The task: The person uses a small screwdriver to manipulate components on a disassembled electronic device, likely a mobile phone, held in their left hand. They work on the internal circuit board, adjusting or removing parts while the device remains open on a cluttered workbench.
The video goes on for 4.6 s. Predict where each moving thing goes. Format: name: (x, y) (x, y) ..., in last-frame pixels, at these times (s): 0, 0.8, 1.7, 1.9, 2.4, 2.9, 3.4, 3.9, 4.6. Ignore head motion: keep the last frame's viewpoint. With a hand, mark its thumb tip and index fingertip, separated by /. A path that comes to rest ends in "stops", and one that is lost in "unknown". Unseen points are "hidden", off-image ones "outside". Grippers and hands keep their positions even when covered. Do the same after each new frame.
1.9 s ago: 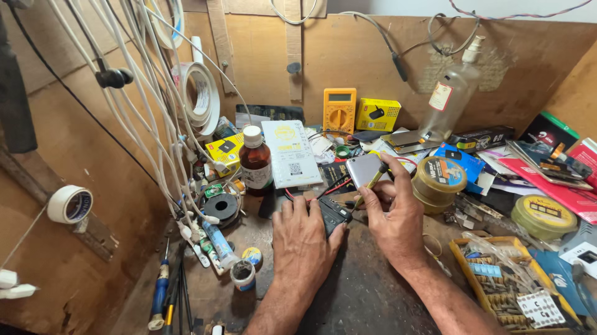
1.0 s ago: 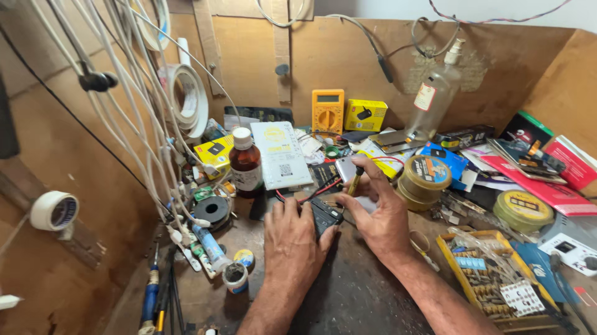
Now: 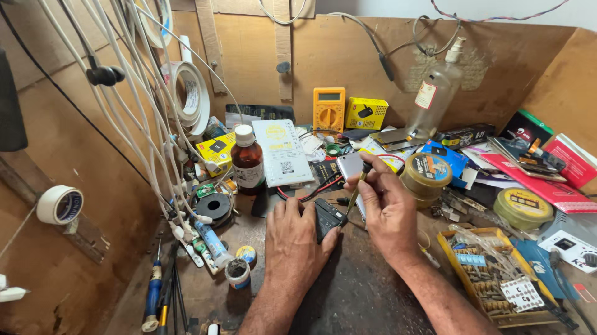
left hand: (336, 233)/(310, 207) (338, 236)/(312, 210) (338, 235)/(315, 211) (336, 235)/(317, 210) stops

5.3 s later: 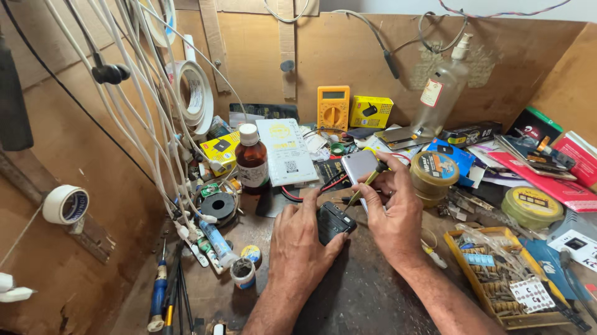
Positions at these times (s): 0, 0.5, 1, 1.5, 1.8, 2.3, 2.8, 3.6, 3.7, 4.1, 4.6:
small yellow and black screwdriver: (364, 186) (364, 189) (351, 188) (350, 189) (353, 188) (355, 189) (356, 191) (356, 191) (355, 189) (353, 187) (349, 187)
right hand: (360, 185)/(379, 155) (358, 188)/(375, 156) (343, 192)/(351, 157) (342, 194)/(352, 157) (345, 194)/(354, 155) (352, 190)/(360, 156) (347, 189)/(358, 159) (354, 181)/(361, 153) (356, 185)/(362, 153) (344, 188)/(357, 151) (340, 188)/(349, 160)

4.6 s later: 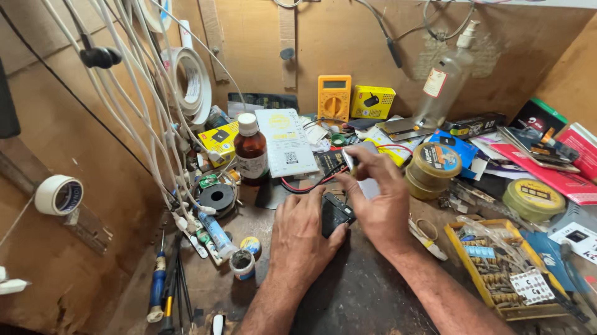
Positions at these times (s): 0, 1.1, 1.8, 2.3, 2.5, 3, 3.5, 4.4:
small yellow and black screwdriver: (352, 177) (366, 170) (350, 175) (349, 174) (350, 174) (350, 173) (352, 174) (355, 175)
right hand: (342, 179)/(352, 150) (359, 170)/(382, 132) (343, 180)/(353, 143) (338, 182)/(350, 145) (341, 179)/(349, 142) (340, 179)/(351, 142) (344, 181)/(353, 143) (344, 183)/(358, 141)

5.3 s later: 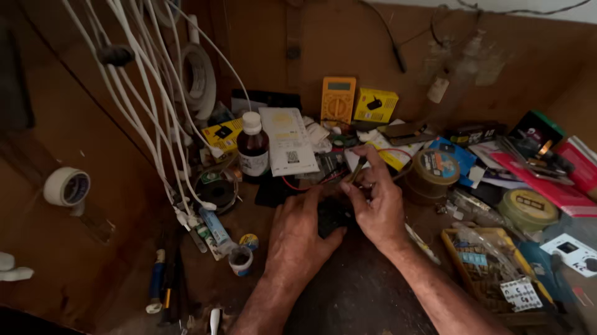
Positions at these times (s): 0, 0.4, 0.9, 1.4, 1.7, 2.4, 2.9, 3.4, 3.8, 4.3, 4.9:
right hand: (346, 184)/(367, 144) (345, 181)/(360, 146) (343, 180)/(357, 146) (347, 179)/(355, 148) (345, 177)/(356, 150) (344, 179)/(356, 152) (354, 175)/(358, 146) (343, 180)/(358, 148) (345, 179)/(360, 145) (350, 178)/(361, 148) (356, 176)/(368, 143)

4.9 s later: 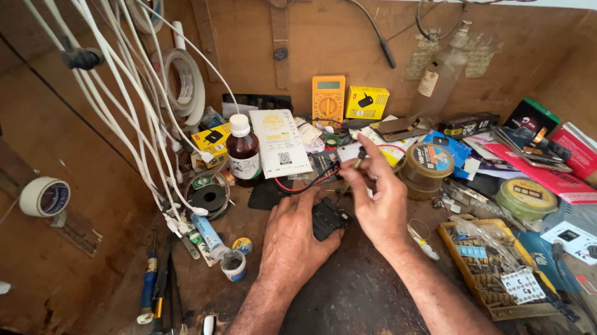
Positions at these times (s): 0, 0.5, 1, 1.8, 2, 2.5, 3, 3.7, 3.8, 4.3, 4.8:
right hand: (349, 173)/(360, 139) (346, 181)/(357, 138) (352, 181)/(367, 137) (341, 180)/(358, 140) (339, 182)/(350, 144) (349, 176)/(369, 138) (339, 179)/(353, 142) (338, 182)/(349, 140) (340, 181)/(355, 138) (339, 180)/(351, 137) (333, 181)/(345, 141)

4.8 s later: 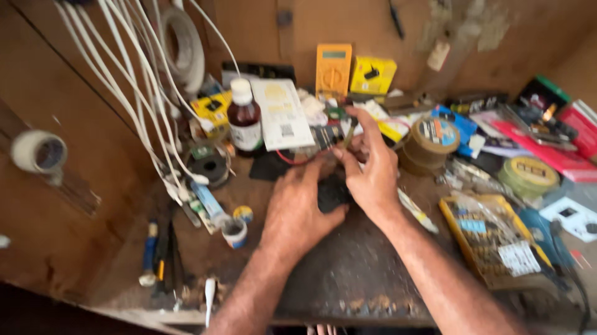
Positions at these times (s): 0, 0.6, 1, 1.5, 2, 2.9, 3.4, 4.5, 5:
small yellow and black screwdriver: (347, 140) (350, 139) (349, 139) (362, 138) (349, 143) (348, 140) (349, 139) (364, 136) (358, 141)
right hand: (336, 150)/(350, 108) (342, 151)/(354, 108) (343, 151)/(354, 106) (354, 147)/(375, 104) (341, 148)/(355, 109) (337, 149)/(354, 108) (340, 152)/(355, 107) (354, 146)/(381, 103) (351, 149)/(372, 108)

